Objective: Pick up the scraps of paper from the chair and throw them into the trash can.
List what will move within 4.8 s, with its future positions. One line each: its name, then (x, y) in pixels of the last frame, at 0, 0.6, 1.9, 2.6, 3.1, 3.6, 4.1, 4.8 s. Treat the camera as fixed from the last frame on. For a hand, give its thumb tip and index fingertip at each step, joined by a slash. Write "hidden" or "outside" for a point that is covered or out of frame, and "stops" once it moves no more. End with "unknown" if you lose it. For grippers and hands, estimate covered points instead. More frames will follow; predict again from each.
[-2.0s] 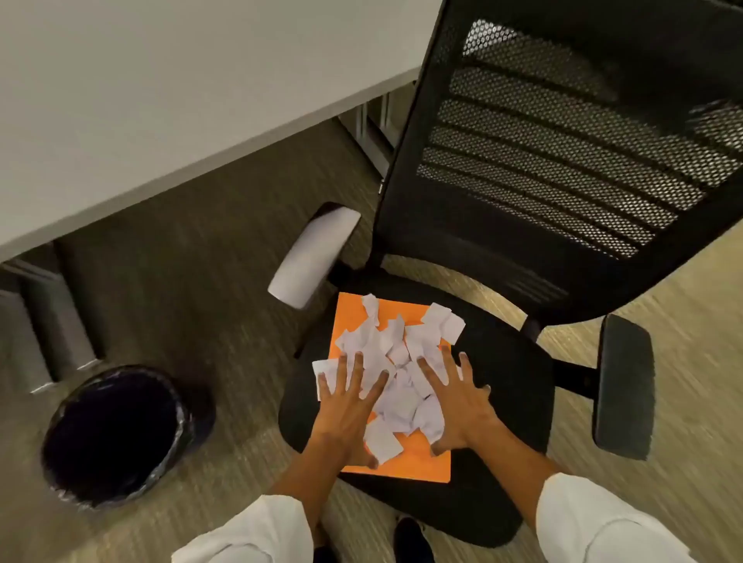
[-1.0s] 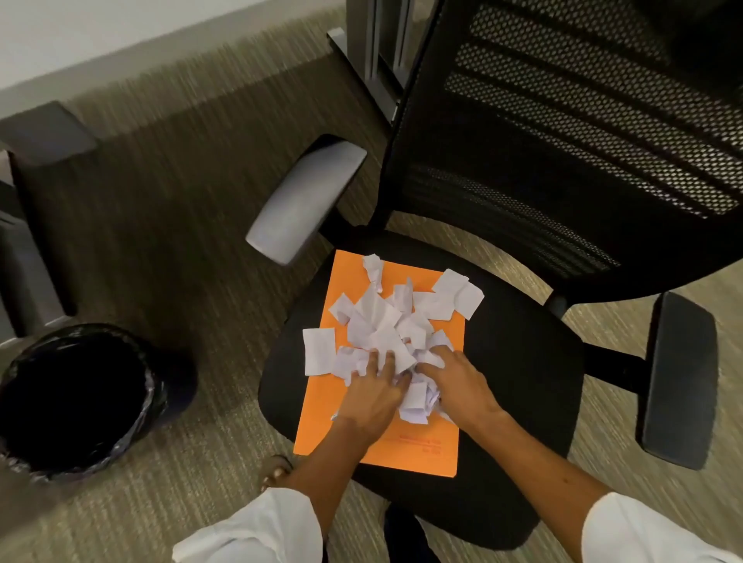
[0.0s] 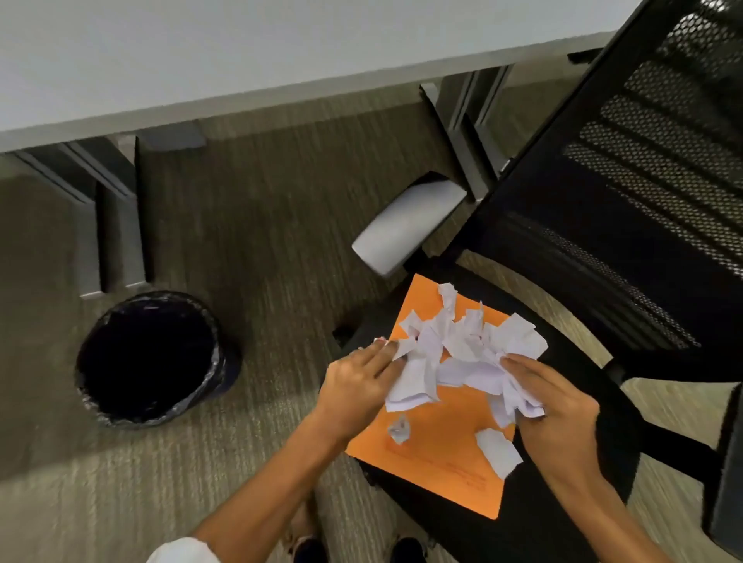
bunch of white paper scraps: (409, 374) (112, 343) hidden hidden hidden hidden hidden hidden
bunch of white paper scraps: (493, 383) (286, 321) (190, 355) stops
bunch of white paper scraps: hidden hidden hidden (463, 354) (463, 354) (463, 354) (505, 386) (505, 391)
left hand: (398, 395)/(395, 367) (113, 351)/(110, 364) (21, 371)/(79, 367) (251, 330)/(240, 312) (407, 390)/(382, 324) (401, 445)/(431, 396) (412, 421)/(437, 396) (432, 413)/(440, 406)
right hand: (524, 398)/(514, 364) (254, 325)/(242, 302) (91, 313)/(147, 322) (254, 295)/(278, 299) (423, 338)/(449, 322) (492, 464)/(496, 422) (517, 403)/(520, 394) (516, 394)/(535, 380)

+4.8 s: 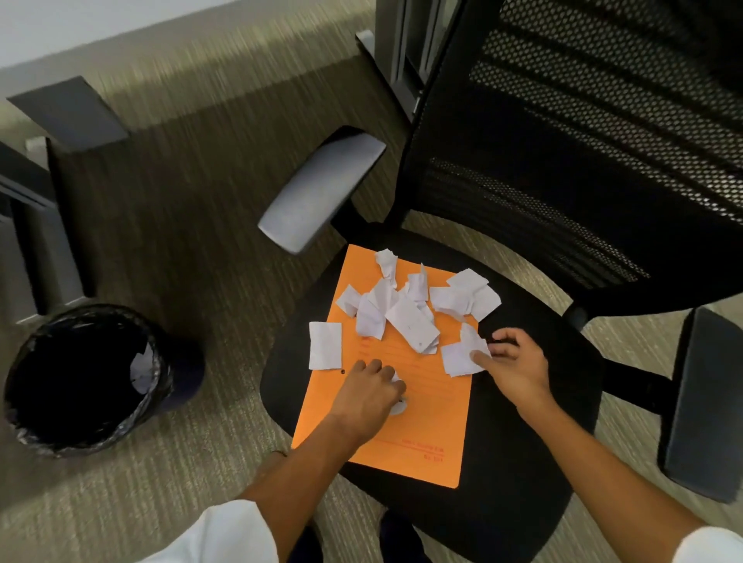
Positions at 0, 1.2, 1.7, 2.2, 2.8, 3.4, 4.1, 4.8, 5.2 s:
bunch of white paper scraps: (464, 353) (422, 341) (373, 360) (334, 345) (338, 350) (301, 363) (107, 396) (131, 373) (131, 373)
left hand: (385, 389)/(396, 380) (329, 341)/(328, 347) (324, 336)/(316, 335) (316, 348)/(318, 353) (311, 342)/(313, 366) (271, 374)/(267, 366) (65, 416)/(59, 415) (116, 394)/(105, 424) (289, 368)/(281, 353)
right hand: (471, 356)/(490, 338) (419, 343)/(438, 330) (373, 358)/(371, 343) (325, 344)/(328, 336) (320, 343)/(344, 329) (267, 363)/(280, 345) (196, 307)/(167, 333) (261, 295)/(240, 316) (390, 307)/(385, 314)

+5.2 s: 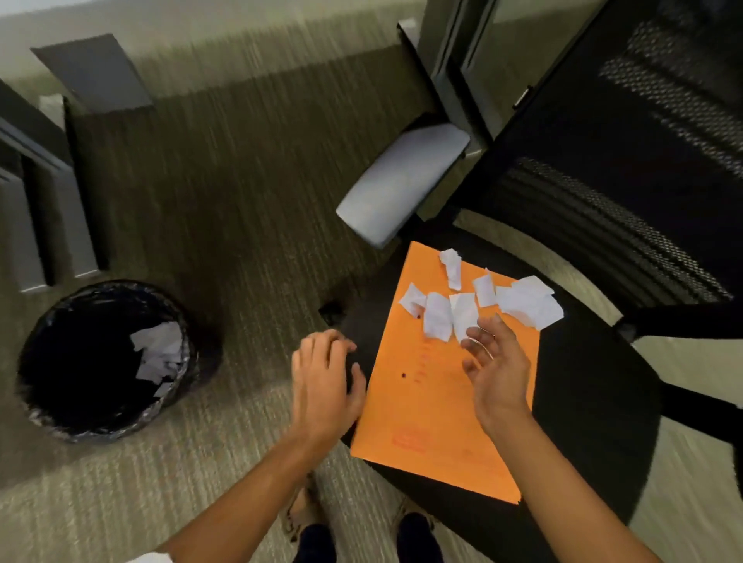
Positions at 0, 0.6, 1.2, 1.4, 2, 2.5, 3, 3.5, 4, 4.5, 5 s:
bunch of white paper scraps: (482, 304) (482, 304) (465, 320) (468, 318) (490, 341) (491, 339) (487, 340) (467, 343) (425, 319) (409, 320) (392, 332)
left hand: (355, 368)/(350, 352) (466, 329)/(437, 274) (463, 318)/(452, 295) (476, 309)/(463, 282) (473, 329)/(478, 298) (481, 331)/(476, 319) (476, 318)/(492, 317) (501, 335)/(486, 318) (434, 296)/(430, 306) (416, 298)/(410, 308) (397, 311)/(396, 316)
right hand: (484, 315)/(471, 322) (525, 311)/(577, 291) (531, 323)/(540, 310) (540, 322)/(545, 314) (539, 321)/(522, 324) (519, 325)/(515, 330) (501, 336)/(515, 318) (477, 346)/(488, 334) (496, 357)/(510, 332) (494, 291)/(514, 267) (492, 292)/(489, 283)

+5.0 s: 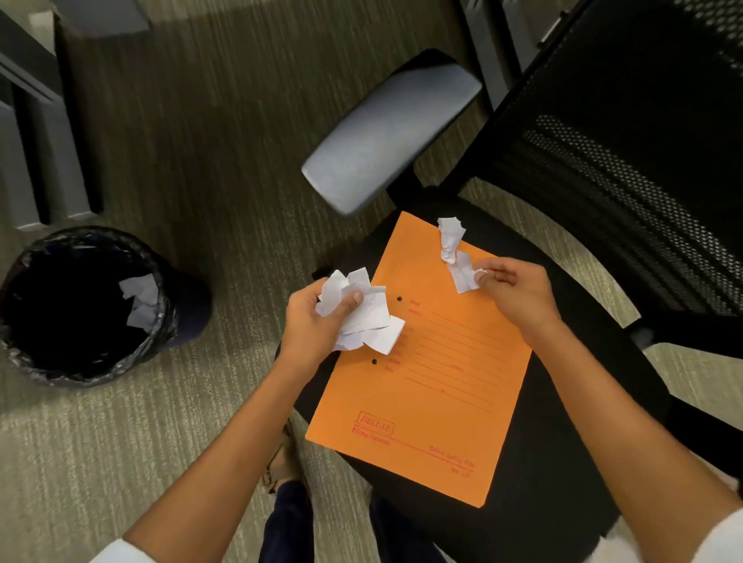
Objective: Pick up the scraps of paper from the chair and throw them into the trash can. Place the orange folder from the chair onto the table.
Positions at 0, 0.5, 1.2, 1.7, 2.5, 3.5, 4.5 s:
orange folder: (427, 355) (427, 355) (427, 355) (427, 355) (427, 355) (427, 355) (447, 372)
bunch of white paper scraps: (360, 311) (350, 320) (340, 331) (283, 320) (127, 312) (133, 314) (133, 314)
left hand: (359, 291)/(358, 296) (335, 303)/(334, 306) (302, 324)/(302, 322) (176, 342)/(208, 333) outside/(14, 325) (40, 357)/(90, 370) (366, 403)/(374, 385)
right hand: (479, 275)/(476, 265) (453, 287)/(448, 281) (429, 261)/(440, 246) (204, 365)/(219, 355) outside (108, 358)/(146, 294) (466, 415)/(540, 394)

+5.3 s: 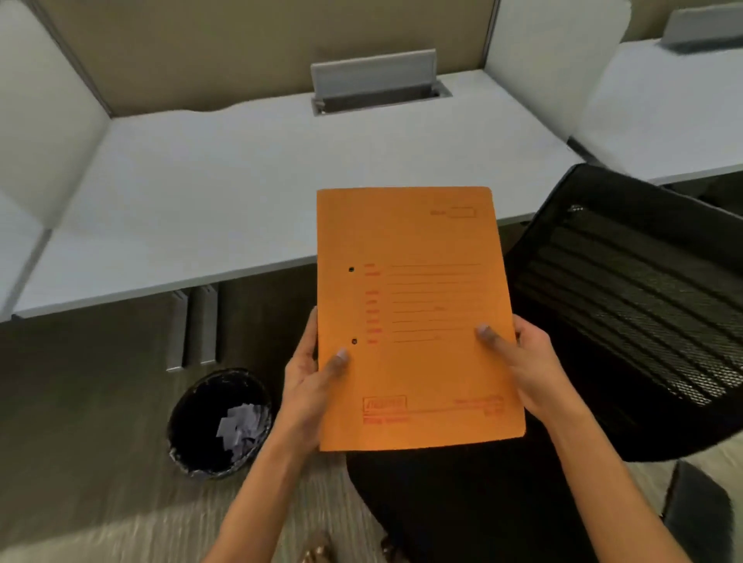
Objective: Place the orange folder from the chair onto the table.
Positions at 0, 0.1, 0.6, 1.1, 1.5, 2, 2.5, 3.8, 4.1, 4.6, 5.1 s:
orange folder: (416, 316) (405, 305) (360, 278) (344, 278) (330, 248) (208, 180) (134, 144) (216, 90) (219, 97) (230, 104) (250, 99)
left hand: (348, 355)/(325, 307) (331, 347)/(305, 298) (252, 345)/(219, 285) (209, 368)/(154, 293) (197, 346)/(138, 271) (87, 244)/(48, 186) (12, 187)/outside (139, 90)/(122, 82) (154, 103)/(140, 100) (179, 122)/(173, 117) (206, 107)/(195, 103)
right hand: (479, 323)/(477, 313) (474, 312)/(472, 299) (452, 281)/(447, 264) (457, 274)/(450, 249) (453, 245)/(439, 223) (300, 173)/(310, 162) (208, 125)/(225, 122) (263, 78)/(277, 75) (256, 82)/(271, 85) (253, 94)/(278, 100) (282, 100)/(299, 97)

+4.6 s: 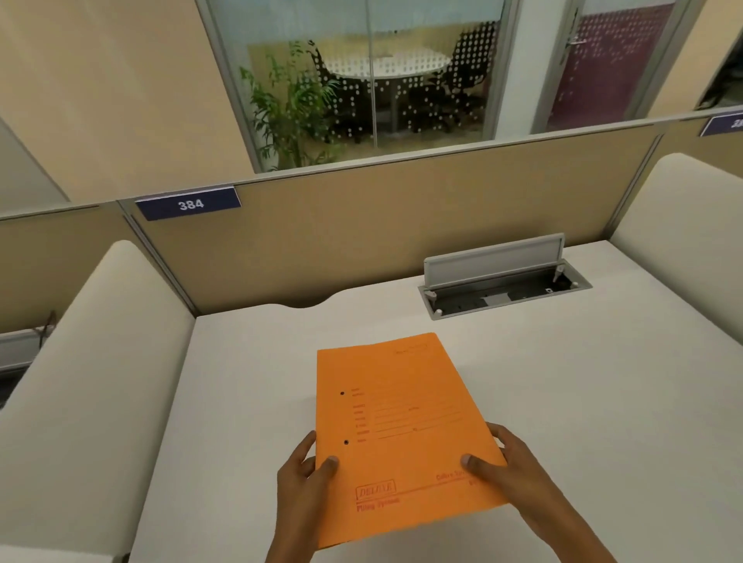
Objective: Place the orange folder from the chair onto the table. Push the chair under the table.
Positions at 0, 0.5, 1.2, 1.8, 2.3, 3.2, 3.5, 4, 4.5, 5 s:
orange folder: (401, 430) (395, 388) (388, 327) (384, 329) (384, 336) (382, 331) (380, 328) (380, 328) (380, 328) hidden
left hand: (330, 457)/(316, 433) (347, 394)/(330, 380) (355, 326)/(339, 318) (353, 337)/(339, 330) (368, 352)/(340, 345) (377, 338)/(349, 329) (388, 352)/(370, 346) (528, 384)/(504, 361) outside outside
right hand: (456, 456)/(470, 428) (450, 390)/(463, 370) (429, 319)/(439, 310) (425, 332)/(439, 321) (427, 350)/(433, 342) (426, 342)/(435, 322) (458, 333)/(466, 312) (610, 410)/(631, 393) outside outside

